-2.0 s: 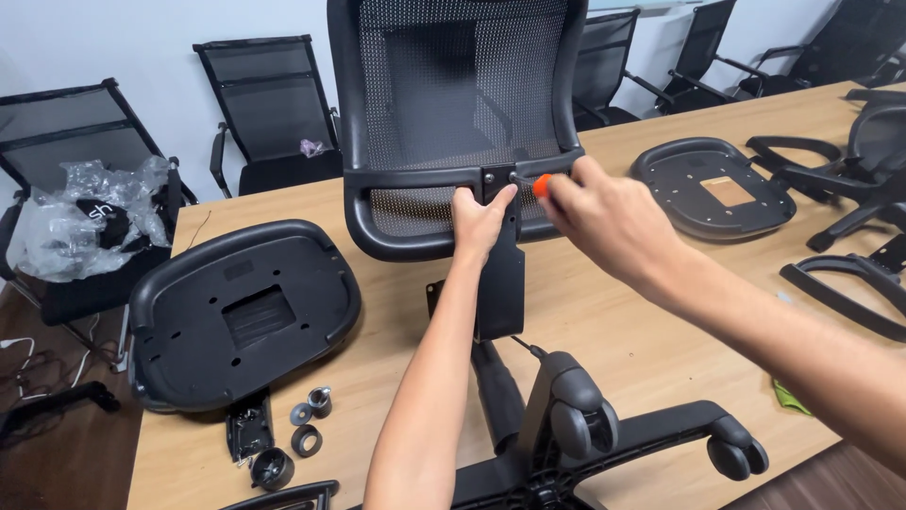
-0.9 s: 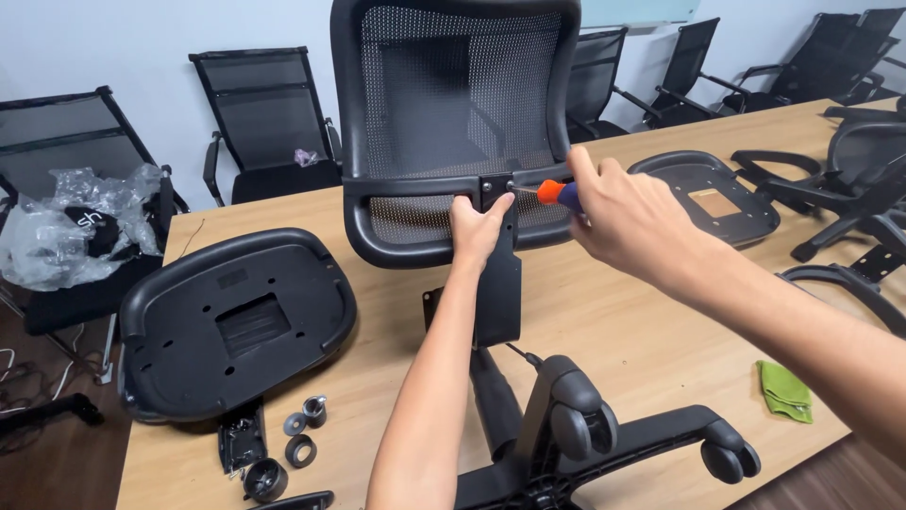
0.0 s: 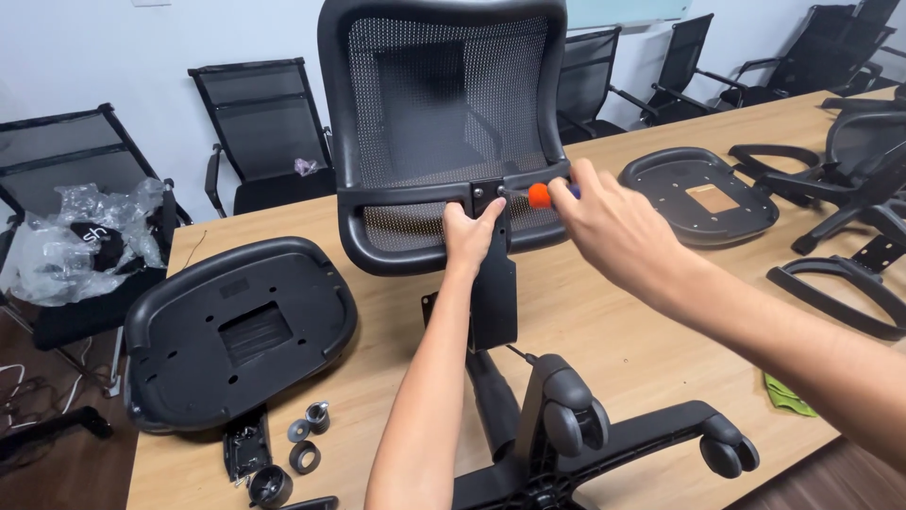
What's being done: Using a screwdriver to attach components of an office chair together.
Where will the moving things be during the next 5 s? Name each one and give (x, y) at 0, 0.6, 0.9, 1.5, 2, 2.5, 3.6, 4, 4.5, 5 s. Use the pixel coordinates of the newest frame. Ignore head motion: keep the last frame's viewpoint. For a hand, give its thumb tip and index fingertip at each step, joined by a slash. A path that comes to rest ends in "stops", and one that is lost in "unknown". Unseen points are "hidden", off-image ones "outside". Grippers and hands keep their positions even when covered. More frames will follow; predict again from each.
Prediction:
right hand: (574, 210)/(570, 186) (564, 226)/(563, 182) (554, 210)/(561, 184) (575, 195)/(556, 165) (551, 196)/(573, 171) (536, 209)/(563, 188) (545, 209)/(564, 173) (539, 211)/(559, 190) (558, 208)/(552, 191) (551, 210)/(559, 177)

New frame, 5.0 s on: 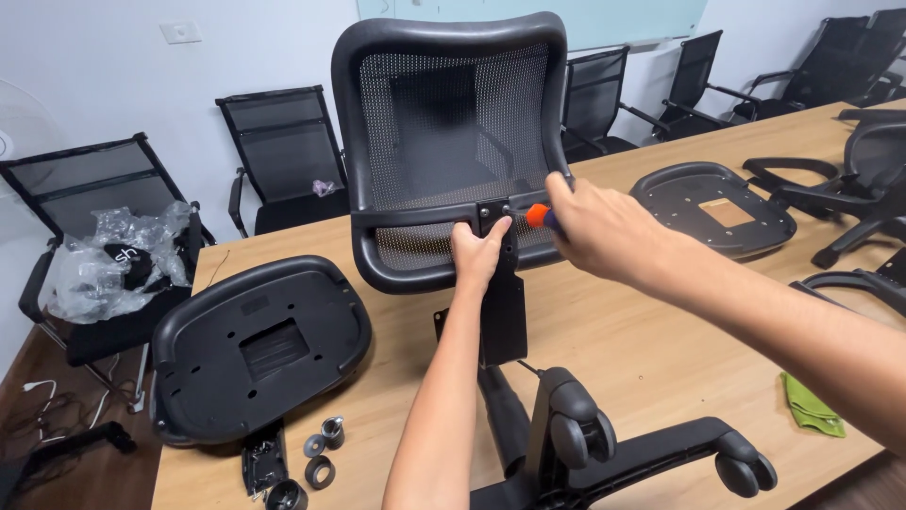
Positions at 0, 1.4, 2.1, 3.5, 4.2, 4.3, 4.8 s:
right hand: (557, 228)/(564, 196) (560, 232)/(559, 211) (536, 213)/(566, 212) (536, 231)/(552, 214) (546, 237)/(566, 245) (546, 234)/(567, 237) (554, 244)/(562, 243)

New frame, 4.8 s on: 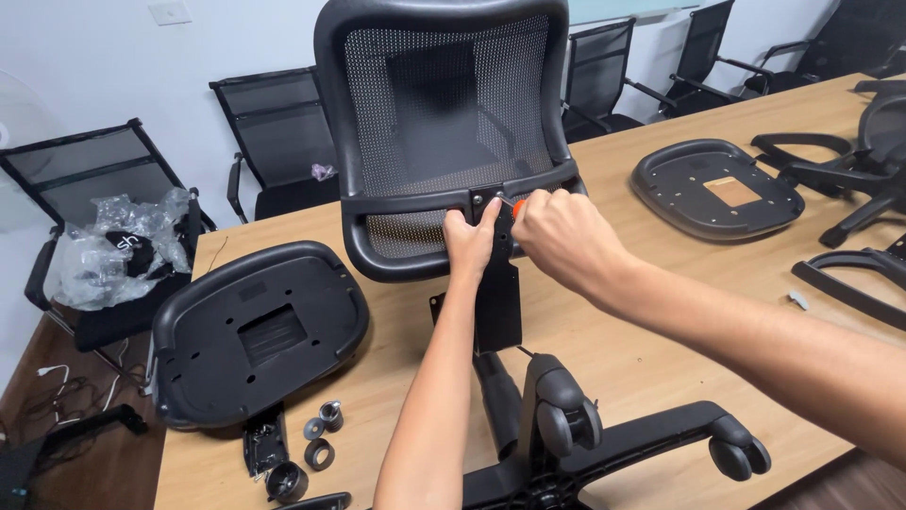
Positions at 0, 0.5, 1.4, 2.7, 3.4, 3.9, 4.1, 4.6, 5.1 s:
orange and blue screwdriver: (518, 208) (529, 204) (577, 244) (642, 278) (747, 279) (698, 364) (678, 388) (647, 385) (688, 315)
partly assembled mesh office chair: (497, 265) (497, 267) (508, 294) (529, 347) (532, 337) stops
small black screw: (500, 195) (500, 195) (567, 297) (567, 297) (567, 297) hidden hidden hidden hidden
small black screw: hidden hidden hidden (613, 404) (613, 404) (613, 404) (613, 404) (623, 397) (662, 304)
left hand: (497, 198)/(485, 206) (496, 199)/(482, 207) (505, 233)/(498, 261) (515, 338)/(509, 331) (822, 313)/(807, 306) (630, 365)/(627, 368) (599, 390)/(597, 387) (623, 409)/(607, 403) (660, 307)/(660, 310)
right hand: (547, 226)/(556, 224) (530, 215)/(558, 219) (586, 260)/(608, 250) (665, 302)/(651, 277) (756, 301)/(741, 276) (709, 376)/(698, 370) (686, 398)/(676, 394) (645, 393)/(643, 389) (679, 319)/(675, 322)

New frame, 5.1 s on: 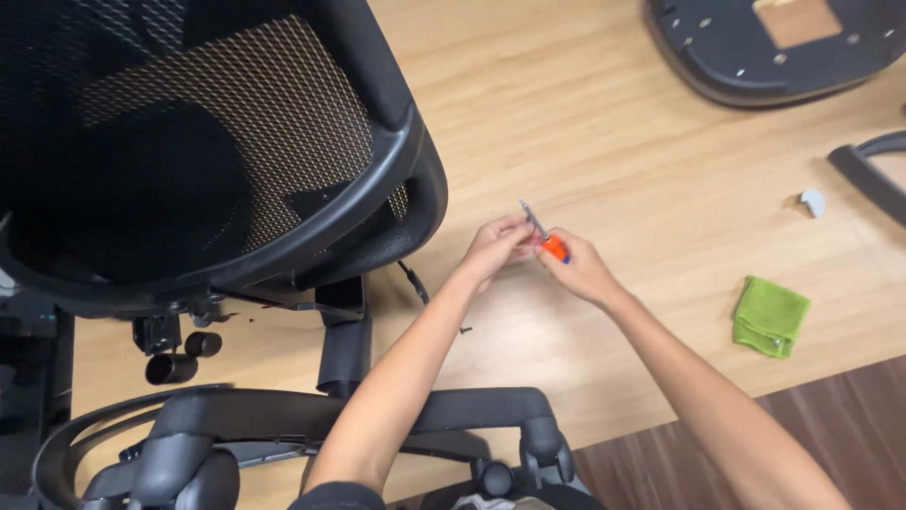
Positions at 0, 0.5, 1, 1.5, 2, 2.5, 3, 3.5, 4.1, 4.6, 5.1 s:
orange and blue screwdriver: (552, 245) (573, 219) (397, 336) (48, 422) outside (100, 438) (128, 441) (171, 425) (196, 425) (290, 393) (316, 378)
partly assembled mesh office chair: (241, 297) (241, 297) (241, 297) (241, 297) (241, 297) (241, 297) (241, 297) (241, 297) (241, 297) (249, 299) (287, 267)
small black screw: (529, 227) (493, 140) (91, 284) outside outside outside outside outside (38, 322) (168, 300) (208, 296)
left hand: (530, 228)/(536, 229) (472, 143)/(501, 122) (121, 271)/(199, 209) outside outside outside outside outside outside (150, 323)/(164, 293) (198, 237)/(217, 259)
right hand: (537, 250)/(538, 251) (544, 238)/(541, 191) (356, 371)/(353, 276) (20, 469)/(10, 347) outside (83, 466)/(80, 367) (115, 475)/(119, 408) (152, 456)/(184, 423) (171, 456)/(191, 387) (265, 421)/(295, 378) (289, 401)/(331, 382)

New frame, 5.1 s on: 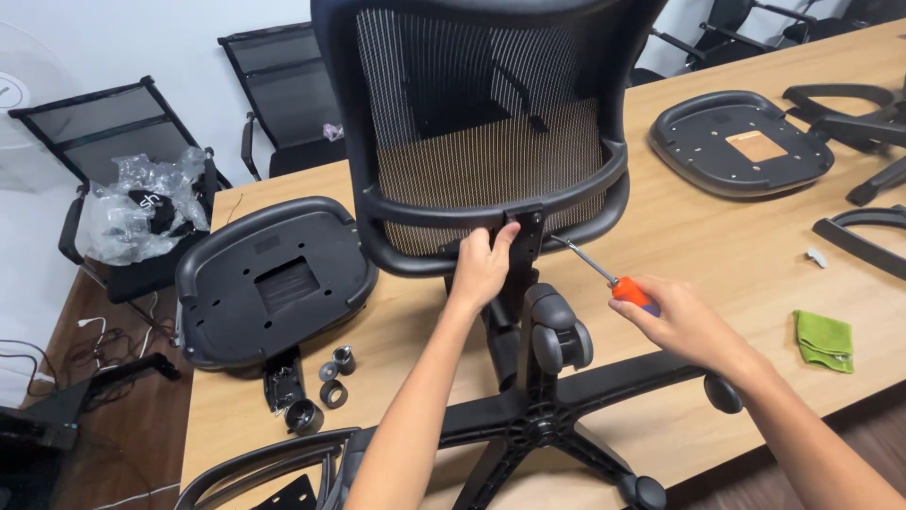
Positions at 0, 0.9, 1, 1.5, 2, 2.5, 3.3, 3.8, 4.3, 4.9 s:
orange and blue screwdriver: (626, 290) (584, 241) (579, 238) (571, 233) (567, 230) (551, 218) (523, 195) (507, 191) (511, 191) (516, 191)
partly assembled mesh office chair: (518, 269) (500, 227) (500, 226) (498, 223) (498, 222) (499, 223) (501, 220) stops
small black screw: (559, 239) (525, 197) (519, 194) (513, 191) (510, 191) (507, 192) (508, 188) (502, 184) hidden hidden
left hand: (515, 223)/(495, 251) (487, 152)/(485, 183) (486, 151)/(485, 182) (485, 149)/(485, 180) (484, 148)/(485, 176) (487, 149)/(486, 175) (518, 200)/(485, 169) stops
right hand: (615, 303)/(624, 302) (572, 251)/(582, 255) (568, 247)/(580, 252) (560, 243)/(571, 248) (554, 241)/(569, 247) (548, 231)/(578, 237) (554, 203)/(559, 195) (538, 200)/(539, 192) (545, 218)/(522, 194) (527, 205)/(532, 178)

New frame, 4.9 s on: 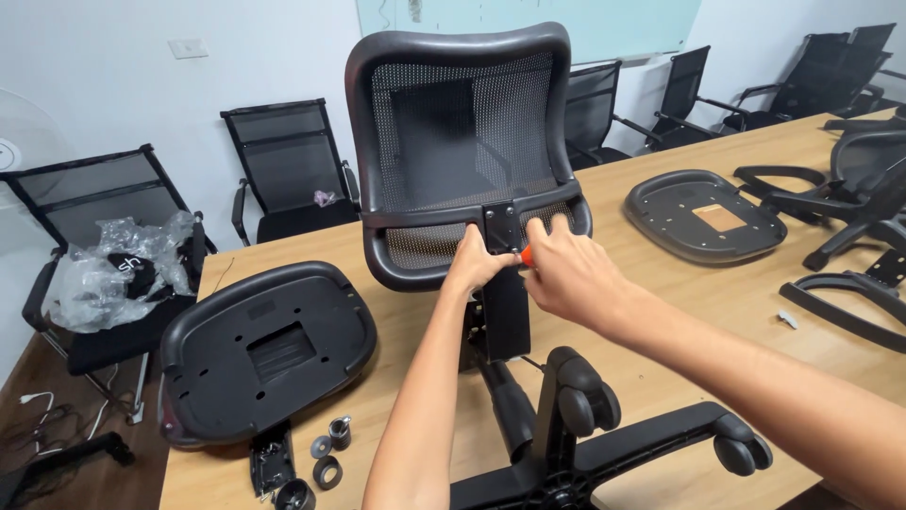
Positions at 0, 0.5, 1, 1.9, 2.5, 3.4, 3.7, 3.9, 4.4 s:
orange and blue screwdriver: (527, 256) (542, 254) (541, 248) (537, 248) (537, 251) (536, 242) (534, 239) stops
right hand: (537, 270)/(542, 245) (547, 258)/(571, 255) (548, 262)/(569, 250) (539, 244)/(564, 242) (544, 257)/(565, 251) (552, 262)/(543, 241) (544, 246)/(552, 234) (543, 226)/(563, 233) (559, 235)/(564, 228)

